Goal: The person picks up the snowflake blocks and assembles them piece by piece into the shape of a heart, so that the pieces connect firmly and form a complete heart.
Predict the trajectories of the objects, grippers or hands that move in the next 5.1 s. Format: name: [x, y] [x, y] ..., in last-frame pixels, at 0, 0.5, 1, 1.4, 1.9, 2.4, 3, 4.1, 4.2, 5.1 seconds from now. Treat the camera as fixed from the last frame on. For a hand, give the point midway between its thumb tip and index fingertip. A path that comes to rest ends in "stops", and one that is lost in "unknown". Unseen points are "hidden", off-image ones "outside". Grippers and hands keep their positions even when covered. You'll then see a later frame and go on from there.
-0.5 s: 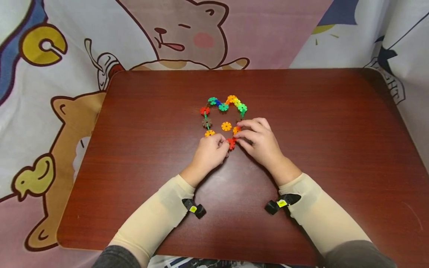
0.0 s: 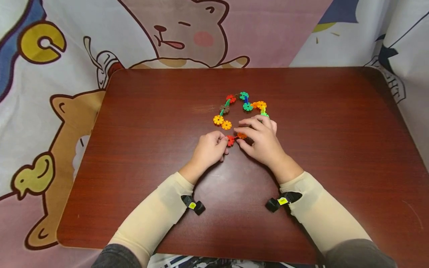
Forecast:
multicolored heart-shaped snowflake block chain: [247, 107] [248, 108] [248, 108] [249, 108] [251, 110] [254, 111] [255, 111] [257, 110] [258, 110] [261, 110]
orange snowflake block: [227, 125] [227, 125] [227, 125] [227, 125] [227, 125] [227, 125] [227, 125] [228, 127] [227, 128] [226, 134]
left hand: [232, 142] [232, 141] [232, 141] [232, 141] [233, 141] [224, 127] [224, 122] [230, 131] [230, 134] [228, 137]

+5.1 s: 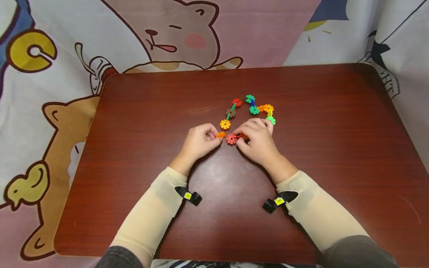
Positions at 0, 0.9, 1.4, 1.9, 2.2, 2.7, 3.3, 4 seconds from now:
multicolored heart-shaped snowflake block chain: [255, 110] [255, 110] [249, 111] [244, 111] [245, 111] [245, 111] [247, 113] [249, 113]
red snowflake block: [232, 139] [232, 139] [238, 147] [242, 149] [241, 148] stops
orange snowflake block: [221, 136] [223, 135] [221, 143] [220, 146] [221, 146] [219, 141] [222, 144] [225, 143]
left hand: [223, 139] [228, 121] [228, 133] [228, 138] [230, 137] [223, 139] [226, 145] [228, 146]
right hand: [242, 136] [279, 126] [270, 126] [270, 128] [267, 133] [253, 143] [247, 146] [249, 144]

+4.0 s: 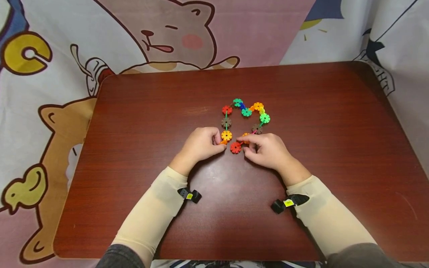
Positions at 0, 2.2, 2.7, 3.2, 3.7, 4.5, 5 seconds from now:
multicolored heart-shaped snowflake block chain: [247, 112] [254, 109] [256, 108] [258, 113] [260, 116] [255, 115] [255, 115]
orange snowflake block: [223, 143] [239, 146] [249, 144] [246, 148] [252, 151] stops
left hand: [225, 146] [241, 150] [230, 127] [241, 133] [251, 143] stops
right hand: [246, 143] [243, 152] [255, 148] [252, 152] [259, 157] stops

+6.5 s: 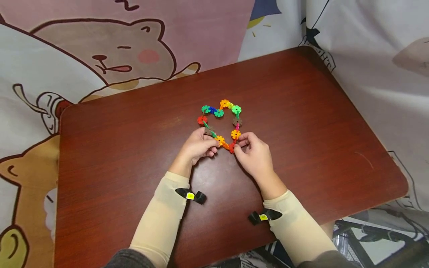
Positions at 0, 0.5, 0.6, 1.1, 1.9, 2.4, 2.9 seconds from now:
right hand: [244, 141] [242, 143] [242, 143] [241, 145] [243, 152] stops

